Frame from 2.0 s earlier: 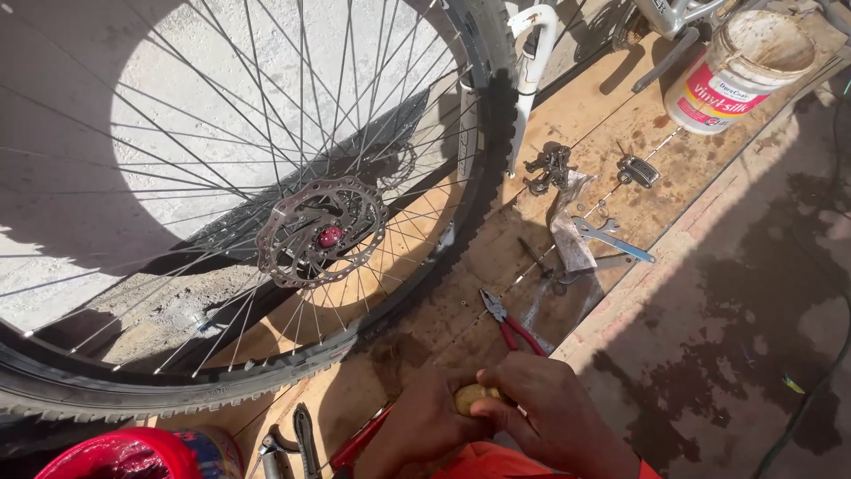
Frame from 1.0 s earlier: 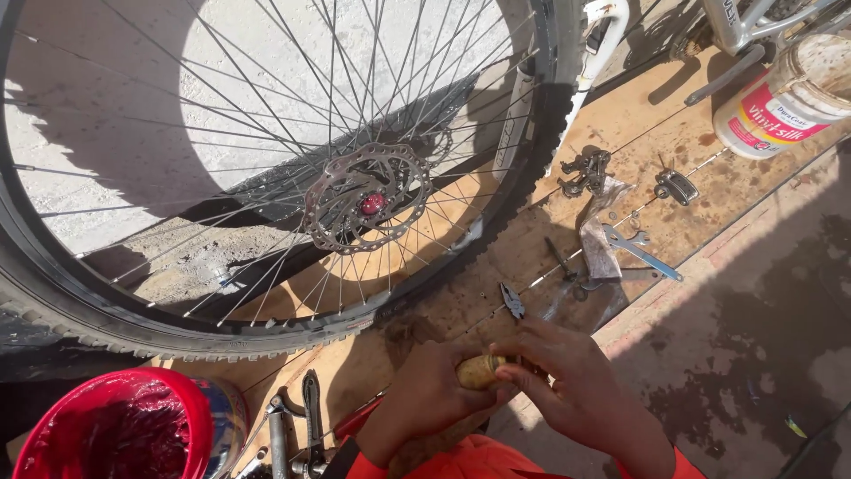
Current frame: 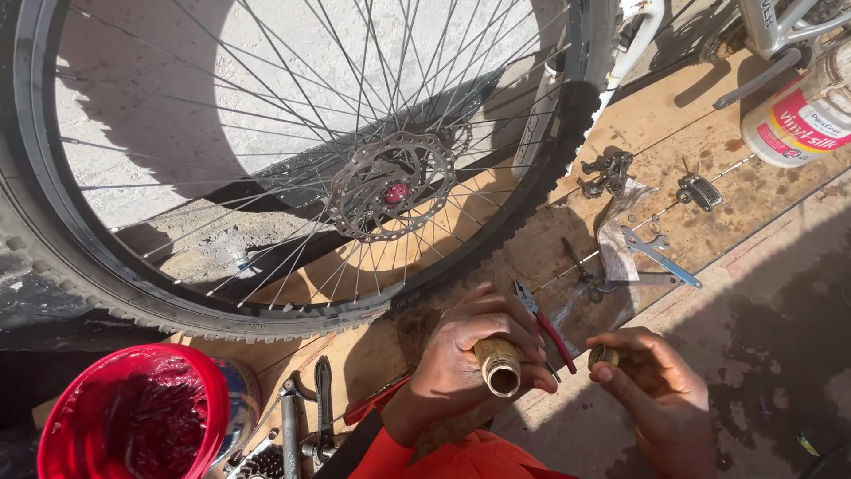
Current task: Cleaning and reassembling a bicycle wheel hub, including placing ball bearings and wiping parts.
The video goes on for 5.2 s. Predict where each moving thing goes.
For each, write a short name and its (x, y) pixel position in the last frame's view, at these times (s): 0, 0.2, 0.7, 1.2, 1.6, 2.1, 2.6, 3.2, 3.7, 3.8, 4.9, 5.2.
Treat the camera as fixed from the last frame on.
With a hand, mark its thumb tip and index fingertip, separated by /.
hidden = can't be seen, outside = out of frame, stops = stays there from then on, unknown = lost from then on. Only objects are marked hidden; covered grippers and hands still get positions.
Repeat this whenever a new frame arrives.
small tan bottle: (497, 363) (502, 361) (542, 357) (575, 361) (530, 355) (542, 355) (549, 370) (562, 367) (574, 369) (574, 374) (591, 382) (594, 381)
small tan bottle cap: (604, 358) (604, 359) hidden hidden hidden hidden hidden hidden hidden hidden hidden (620, 408)
pile of steel ball bearings: hidden hidden hidden hidden hidden (461, 345) (468, 348) (478, 342) (490, 331) (492, 330) (524, 323) (540, 327)
left hand: (564, 391)/(537, 365) (569, 387)/(546, 364) (589, 370)/(586, 327) (607, 389)/(606, 350) (456, 289)/(518, 300) (436, 293)/(483, 291) (452, 296)/(492, 300) (453, 291)/(507, 269) (467, 277)/(521, 251) (474, 276)/(533, 254) (504, 278)/(559, 258) (522, 280)/(576, 262)
right hand: (594, 367)/(599, 345) (597, 370)/(602, 347) (588, 369)/(586, 348) (596, 346)/(559, 325) (542, 355)/(557, 333) (565, 360)/(575, 335) (565, 394)/(595, 353) (585, 392)/(597, 354) (588, 383)/(598, 354) (575, 393)/(602, 359) (574, 406)/(592, 367) (566, 400)/(580, 372)

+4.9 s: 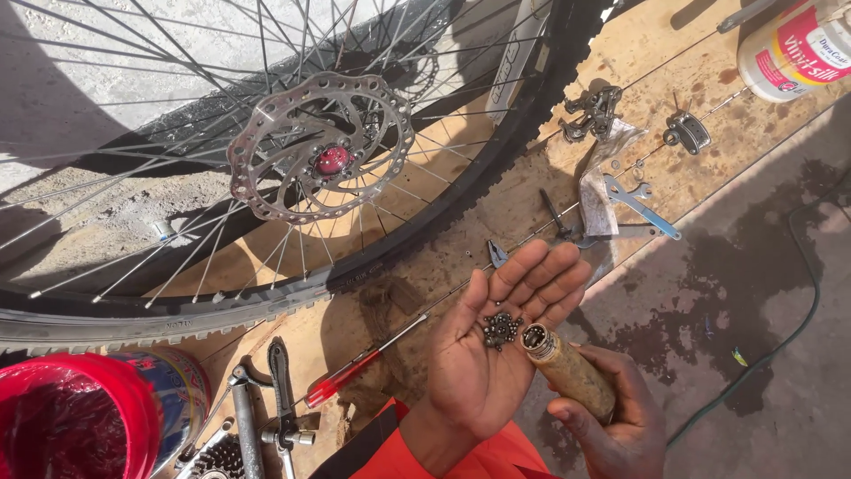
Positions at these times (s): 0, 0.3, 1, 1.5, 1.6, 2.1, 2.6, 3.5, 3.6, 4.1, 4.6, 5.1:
small tan bottle cap: hidden (601, 397) (616, 356) (632, 315) hidden hidden hidden hidden (564, 294) (597, 337) (630, 381) (667, 434)
pile of steel ball bearings: (500, 329) (520, 331) (506, 291) (502, 279) (504, 281) (487, 282) (488, 303) (485, 309) (491, 294) (484, 288) (496, 309) (508, 322)
single steel ball bearing: hidden hidden hidden hidden hidden hidden hidden hidden hidden (588, 300) (620, 342) (658, 401)
left hand: (477, 273)/(544, 246) (498, 273)/(564, 250) (484, 232)/(554, 205) (480, 220)/(557, 203) (483, 222)/(561, 207) (463, 224)/(546, 209) (477, 229)/(566, 236) (487, 239)/(560, 241) (484, 236)/(553, 234) (476, 238)/(540, 233) (486, 256)/(554, 253) (499, 266)/(569, 270)
right hand: (553, 403)/(573, 353) (544, 391)/(559, 357) (520, 315)/(516, 319) (574, 276)/(579, 265) (555, 284)/(552, 276) (514, 307)/(499, 295) (512, 300)/(475, 283) (504, 295)/(511, 302) (522, 306)/(525, 292) (592, 284)/(579, 322) (628, 323)/(602, 362) (660, 378)/(635, 417)

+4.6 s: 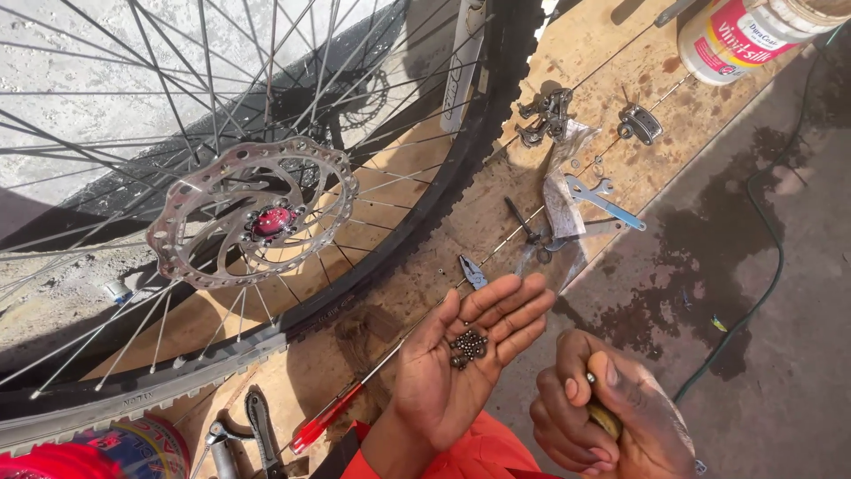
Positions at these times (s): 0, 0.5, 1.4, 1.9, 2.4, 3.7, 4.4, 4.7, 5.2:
small tan bottle: hidden hidden (461, 318) (462, 341) (460, 339) (441, 361) (440, 358) stops
small tan bottle cap: (604, 419) (644, 476) hidden hidden hidden hidden hidden hidden hidden
pile of steel ball bearings: (468, 347) (481, 359) (406, 333) (416, 313) (404, 310) (420, 332) (428, 328) (428, 330) hidden
single steel ball bearing: (590, 378) (632, 440) hidden hidden hidden hidden hidden hidden hidden
left hand: (452, 292)/(519, 283) (467, 302)/(536, 298) (388, 293)/(430, 276) (400, 277)/(440, 269) (388, 275)/(418, 268) (416, 292)/(460, 318) (404, 283)/(457, 277) (427, 287)/(449, 265) (437, 303)/(451, 267)
right hand: (596, 358)/(575, 400) (631, 416)/(611, 460) (486, 337)/(485, 335) (456, 351)/(466, 344) (447, 362)/(474, 350) (435, 391)/(455, 385) (439, 388)/(462, 375) (436, 386)/(454, 372) (435, 382)/(465, 371)

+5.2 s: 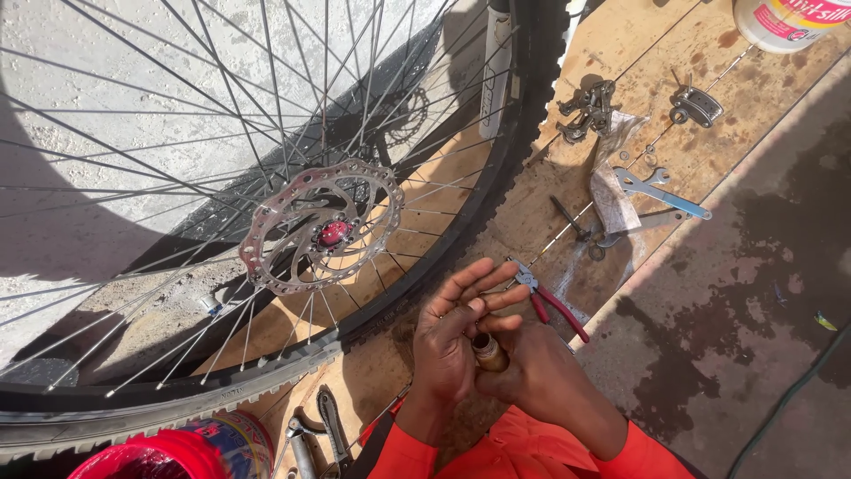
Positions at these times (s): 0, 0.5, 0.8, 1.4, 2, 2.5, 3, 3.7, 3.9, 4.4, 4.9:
small tan bottle: (488, 353) (488, 350) (488, 350) (487, 347) (483, 349) (481, 354) (480, 354) (458, 394) (395, 429) (273, 425) (410, 410)
small tan bottle cap: hidden hidden hidden hidden hidden hidden hidden hidden hidden (498, 388) (477, 356)
left hand: (482, 302)/(493, 267) (478, 293)/(499, 269) (478, 328)/(498, 274) (477, 316)/(492, 273) (411, 286)/(518, 289) (438, 290)/(519, 301) (438, 315)/(533, 314) (470, 408)/(473, 376) (414, 430)/(410, 400) (287, 413)/(260, 403) (421, 417)/(428, 398)
right hand: (486, 380)/(515, 368) (487, 376)/(511, 365) (488, 376)/(511, 362) (485, 372)/(511, 364) (481, 373)/(506, 367) (476, 377)/(472, 354) (469, 370)/(495, 368) (454, 412)/(450, 398) (481, 377)/(466, 368) (481, 373)/(462, 372) (471, 329)/(459, 324)

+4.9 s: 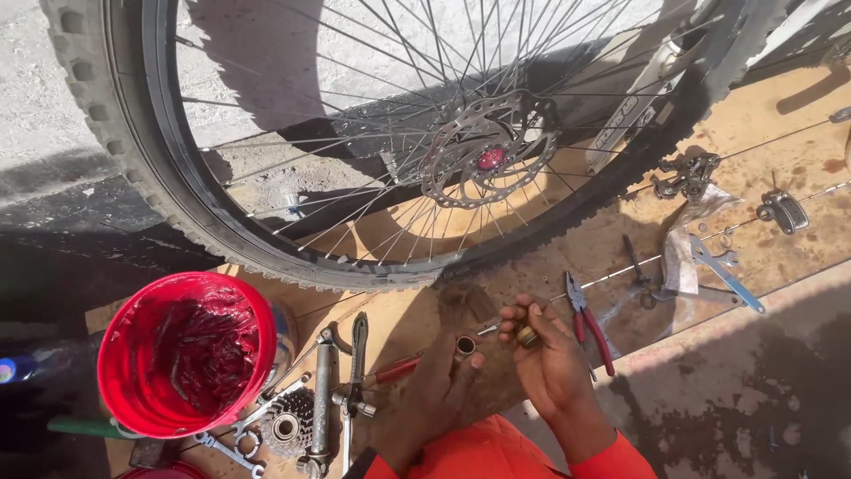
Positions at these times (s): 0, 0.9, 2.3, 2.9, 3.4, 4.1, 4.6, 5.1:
small tan bottle: (464, 349) (503, 362) (456, 361) (351, 424) (271, 471) hidden hidden hidden
small tan bottle cap: (528, 334) (510, 355) (458, 355) (350, 418) (268, 466) hidden hidden hidden
left hand: (477, 355)/(479, 347) (527, 371)/(527, 354) (443, 348)/(474, 355) (481, 348)/(486, 398) (288, 458)/(271, 452) (200, 424)/(174, 439) (217, 428)/(168, 430) (336, 390)/(290, 400)
right hand: (532, 308)/(521, 300) (563, 334)/(544, 332) (500, 333)/(490, 362) (503, 348)/(499, 378) (549, 374)/(538, 354) (505, 370)/(485, 363) (540, 332)/(527, 351) (572, 300)/(555, 293)

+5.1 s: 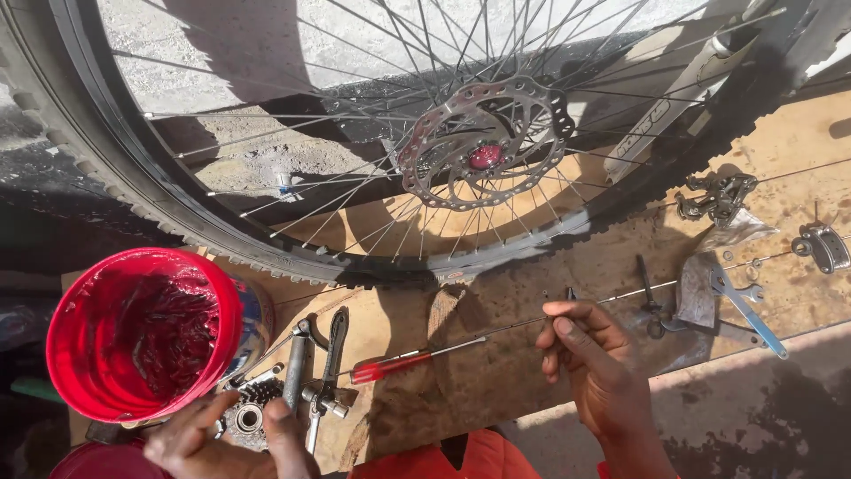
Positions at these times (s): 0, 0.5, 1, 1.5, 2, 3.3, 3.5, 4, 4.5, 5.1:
bicycle wheel with disc rotor: (475, 125) (475, 125) (480, 139) (536, 228) (652, 302) (651, 342) (653, 348) (658, 336) (661, 329) (666, 330)
left hand: (272, 398)/(220, 403) (438, 244)/(396, 212) (483, 222)/(442, 191) (530, 373)/(466, 320) (581, 430)/(540, 358) (592, 426)/(565, 383) (599, 426)/(572, 389) (599, 415)/(577, 377) (609, 415)/(578, 372) (614, 412)/(584, 372)
right hand: (564, 321)/(547, 310) (615, 359)/(602, 342) (766, 173)/(747, 186) outside/(829, 363) outside (723, 365)/(720, 371) (714, 361)/(715, 369) (746, 394)/(741, 375) (746, 381)/(705, 341) (752, 390)/(700, 344)

